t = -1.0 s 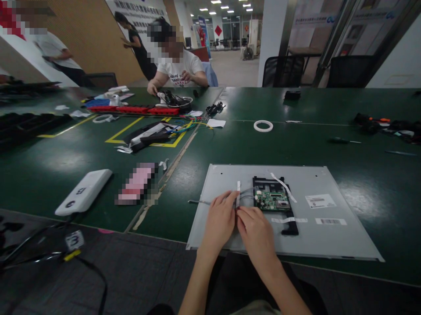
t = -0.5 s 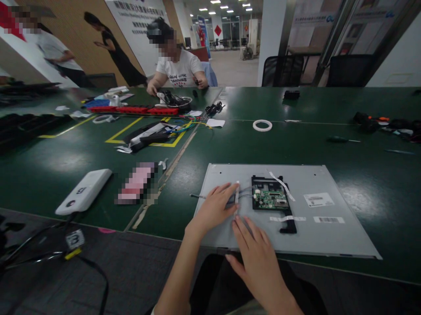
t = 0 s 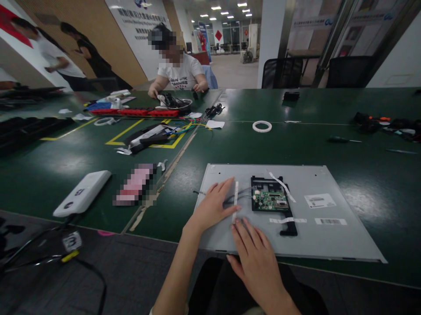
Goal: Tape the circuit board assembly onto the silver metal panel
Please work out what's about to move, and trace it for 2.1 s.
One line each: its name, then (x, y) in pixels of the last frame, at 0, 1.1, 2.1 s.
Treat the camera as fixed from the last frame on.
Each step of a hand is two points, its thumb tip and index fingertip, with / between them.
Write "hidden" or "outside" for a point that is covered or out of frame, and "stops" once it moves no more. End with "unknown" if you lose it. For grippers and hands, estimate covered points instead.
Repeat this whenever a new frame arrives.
silver metal panel: (283, 210) (287, 198) (287, 198)
left hand: (237, 207)/(236, 179) (217, 188)/(229, 166) (239, 199)/(276, 192)
right hand: (233, 253)/(232, 228) (255, 213)/(250, 210) (261, 214)/(262, 228)

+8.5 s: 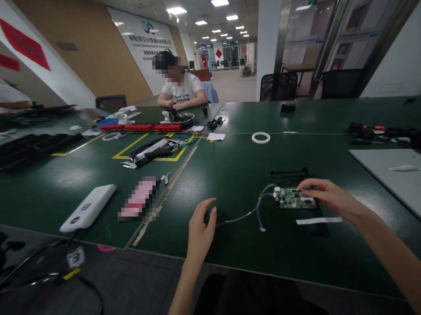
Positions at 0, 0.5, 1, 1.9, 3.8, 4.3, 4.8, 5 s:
circuit board assembly with black bracket and cables: (295, 196) (269, 202) (267, 202) (263, 198) (264, 202) stops
white tape strip: (319, 220) (287, 222) (287, 222) (283, 221) (232, 210) stops
white tape strip: (403, 168) (403, 168) (403, 168) (403, 168) (403, 168) (359, 156) (328, 147) (252, 173)
left hand: (215, 210)/(216, 200) (259, 190)/(258, 180) (254, 190)/(256, 183) (251, 185)/(251, 179) (249, 187)/(250, 183) stops
right hand: (302, 194)/(298, 191) (278, 198)/(272, 198) (335, 186)/(329, 180) (290, 225)/(288, 226) unknown

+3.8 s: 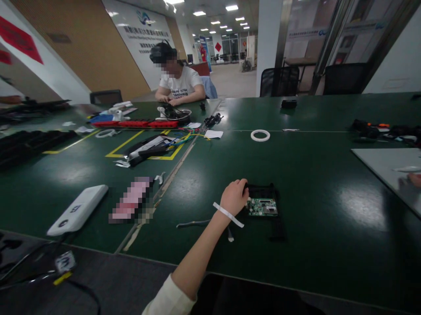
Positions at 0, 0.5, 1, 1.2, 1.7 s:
circuit board assembly with black bracket and cables: (262, 205) (263, 206) (263, 206) (262, 206) (270, 200)
white tape strip: (407, 169) (363, 156) (332, 147) (250, 175) (224, 195)

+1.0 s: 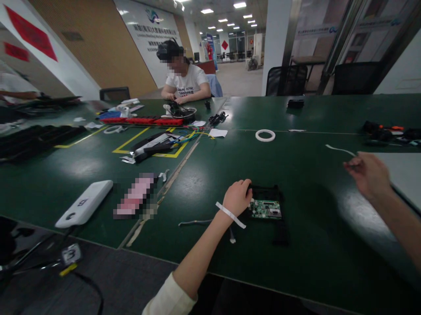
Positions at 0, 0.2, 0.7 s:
circuit board assembly with black bracket and cables: (266, 207) (265, 208) (273, 202)
white tape strip: (341, 150) (254, 176) (227, 195)
right hand: (341, 154)/(342, 156) (265, 177)/(264, 162) (236, 202)/(239, 182)

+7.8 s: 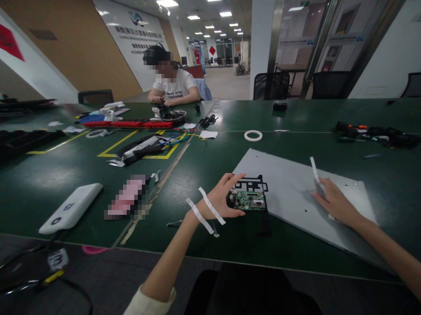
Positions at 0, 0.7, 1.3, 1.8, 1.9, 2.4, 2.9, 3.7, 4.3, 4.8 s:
silver metal panel: (306, 197) (277, 203) (273, 201) (269, 200) stops
circuit board assembly with black bracket and cables: (249, 199) (259, 197) (257, 195) (260, 194) (260, 195) stops
white tape strip: (200, 216) (220, 207) (219, 206) (220, 205) (215, 206) (211, 211) (215, 207) (218, 207) (228, 203) (236, 199)
white tape strip: (212, 206) (229, 200) (228, 198) (229, 197) (224, 196) (221, 203) (223, 197) (226, 197) (241, 192) (245, 188)
white tape strip: (314, 170) (336, 161) (308, 156) (308, 156) (309, 157) (309, 157) (306, 157) (313, 154) (275, 196) (279, 192)
left hand: (243, 214)/(246, 174) (254, 211)/(258, 175) (253, 209)/(256, 173) (253, 212)/(255, 171) (249, 212)/(250, 171) (245, 214)/(246, 176) (247, 208)/(249, 172) (250, 209)/(251, 172) (271, 183)/(276, 179) (270, 179)/(274, 180)
right hand: (314, 195)/(317, 180) (319, 181)/(331, 171) (306, 180)/(310, 165) (305, 180)/(310, 166) (305, 180)/(310, 166) (305, 181)/(311, 167) (305, 181)/(309, 166) (309, 176)/(313, 165) (282, 208)/(281, 213) (290, 198)/(287, 190)

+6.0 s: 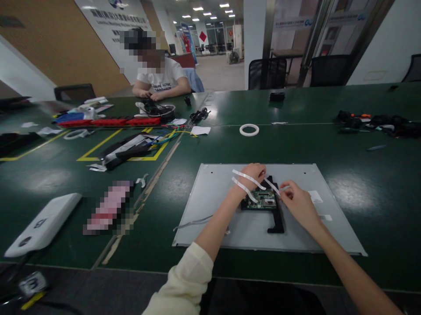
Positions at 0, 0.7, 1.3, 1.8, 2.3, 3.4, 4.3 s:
white tape strip: (245, 189) (246, 189) (246, 189) (246, 189) (246, 189) (248, 205) (233, 264)
white tape strip: (249, 179) (250, 178) (250, 178) (250, 179) (250, 179) (252, 191) (282, 219)
left hand: (264, 175)/(265, 176) (263, 175)/(264, 173) (262, 175)/(262, 175) (262, 174)/(262, 174) (263, 174)/(263, 174) (271, 180)/(270, 181) (266, 214)/(273, 211)
right hand: (281, 193)/(280, 190) (280, 195)/(281, 193) (281, 197)/(281, 193) (287, 201)/(284, 197) (289, 203)/(283, 202) (272, 200)/(272, 195) (294, 212)/(295, 208)

